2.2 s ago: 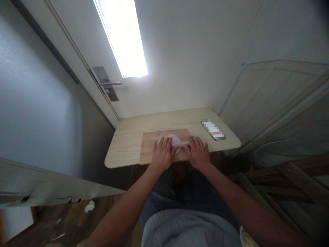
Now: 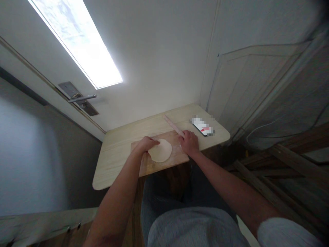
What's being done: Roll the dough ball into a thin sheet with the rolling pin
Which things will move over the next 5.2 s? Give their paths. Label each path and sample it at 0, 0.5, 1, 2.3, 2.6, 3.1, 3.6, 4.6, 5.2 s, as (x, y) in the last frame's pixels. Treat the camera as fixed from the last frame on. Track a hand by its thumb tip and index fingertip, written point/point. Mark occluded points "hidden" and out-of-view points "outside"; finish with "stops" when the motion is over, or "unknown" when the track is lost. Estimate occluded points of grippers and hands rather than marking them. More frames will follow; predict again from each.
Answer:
wooden rolling pin: (176, 128) (176, 129) (176, 128) (176, 128) (173, 129) (157, 145) (162, 147) (162, 144) (162, 142)
flat round of dough: hidden (162, 148) (162, 151) (159, 149) (156, 153) stops
right hand: (180, 136)/(183, 134) (180, 136)/(183, 135) (180, 136)/(183, 135) (180, 136)/(183, 135) (178, 136)/(181, 134) (172, 147)/(172, 142) (169, 151)/(171, 143) (169, 141)/(171, 134) (169, 136)/(171, 131)

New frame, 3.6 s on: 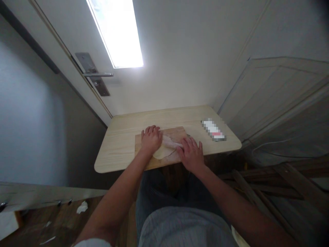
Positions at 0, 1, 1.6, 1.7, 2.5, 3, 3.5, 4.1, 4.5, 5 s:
wooden rolling pin: (170, 143) (170, 140) (171, 138) (171, 138) (172, 134) (172, 136) (171, 140) (171, 144) (170, 148) (168, 150)
left hand: (161, 134)/(160, 130) (163, 127)/(162, 129) (164, 124)/(162, 125) (164, 123)/(162, 125) (164, 118)/(163, 120) (164, 121)/(163, 123) (164, 127)/(164, 126) (164, 134)/(162, 129) (161, 144)/(158, 135) (155, 150)/(150, 142)
right hand: (178, 148)/(180, 141) (179, 138)/(181, 132) (180, 133)/(181, 129) (180, 132)/(181, 129) (182, 128)/(182, 123) (180, 131)/(182, 127) (179, 138)/(181, 133) (177, 149)/(181, 139) (176, 160)/(179, 147) (179, 155)/(178, 150)

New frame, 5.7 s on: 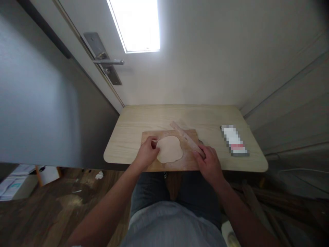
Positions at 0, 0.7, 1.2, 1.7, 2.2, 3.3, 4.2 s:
wooden rolling pin: (188, 139) (176, 148) (174, 148) (171, 142) (168, 141) (171, 144) (165, 137)
left hand: (157, 149)/(158, 141) (154, 144)/(158, 143) (161, 146)/(160, 137) (158, 140)/(160, 133) (157, 135)/(158, 131) (161, 144)/(161, 136) (154, 128)/(154, 124)
right hand: (195, 152)/(196, 147) (192, 155)/(191, 148) (182, 149)/(184, 138) (178, 134)/(180, 125) (175, 127)/(176, 120) (180, 136)/(181, 128) (172, 122)/(174, 116)

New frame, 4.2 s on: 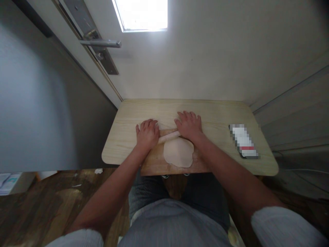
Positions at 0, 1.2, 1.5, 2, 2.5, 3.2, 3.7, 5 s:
wooden rolling pin: (169, 137) (176, 145) (176, 141) (174, 137) (174, 138) (180, 149) (176, 162) (178, 151)
left hand: (157, 127)/(157, 122) (167, 142)/(165, 133) (165, 135)/(165, 127) (163, 127)/(163, 122) (164, 130)/(163, 124) (171, 146)/(170, 138) (177, 137)/(175, 137) (168, 140)/(169, 133)
right hand: (177, 120)/(179, 113) (187, 139)/(191, 129) (186, 133)/(188, 124) (183, 125)/(185, 118) (185, 129)/(186, 120) (194, 142)/(193, 137) (186, 166)/(187, 158) (188, 149)/(191, 138)

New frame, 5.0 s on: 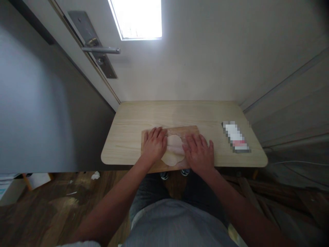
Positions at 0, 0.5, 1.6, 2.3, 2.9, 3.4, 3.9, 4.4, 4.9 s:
wooden rolling pin: (175, 149) (176, 145) (177, 138) (177, 136) (178, 134) (178, 136) (177, 144) (177, 144) (177, 137)
left hand: (166, 138)/(167, 132) (168, 133)/(167, 128) (168, 123)/(165, 126) (167, 116)/(164, 121) (167, 112)/(165, 115) (169, 117)/(166, 120) (169, 135)/(168, 127) (169, 133)/(168, 126) (169, 123)/(168, 119)
right hand: (185, 146)/(187, 136) (185, 138)/(186, 131) (185, 127)/(187, 123) (186, 119)/(189, 119) (187, 116)/(190, 116) (186, 121)/(190, 121) (187, 139)/(191, 129) (186, 136)/(189, 128) (185, 125)/(188, 119)

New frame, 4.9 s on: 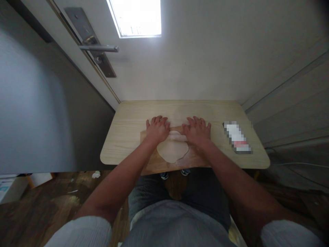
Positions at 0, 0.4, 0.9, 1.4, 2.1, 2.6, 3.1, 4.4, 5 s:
wooden rolling pin: (177, 137) (177, 134) (177, 132) (177, 131) (178, 132) (177, 140) (177, 150) (201, 144) (184, 148)
left hand: (168, 123)/(168, 119) (167, 116)/(165, 116) (166, 111)/(165, 113) (167, 109)/(164, 112) (169, 112)/(165, 114) (169, 127)/(168, 122) (169, 146)/(167, 135) (170, 138)/(169, 140) (165, 142)/(168, 138)
right hand: (185, 125)/(188, 119) (186, 119)/(189, 115) (186, 114)/(189, 112) (186, 112)/(189, 111) (185, 115)/(189, 113) (185, 131)/(188, 124) (183, 153)/(185, 143) (208, 156)/(210, 149) (196, 157)/(196, 150)

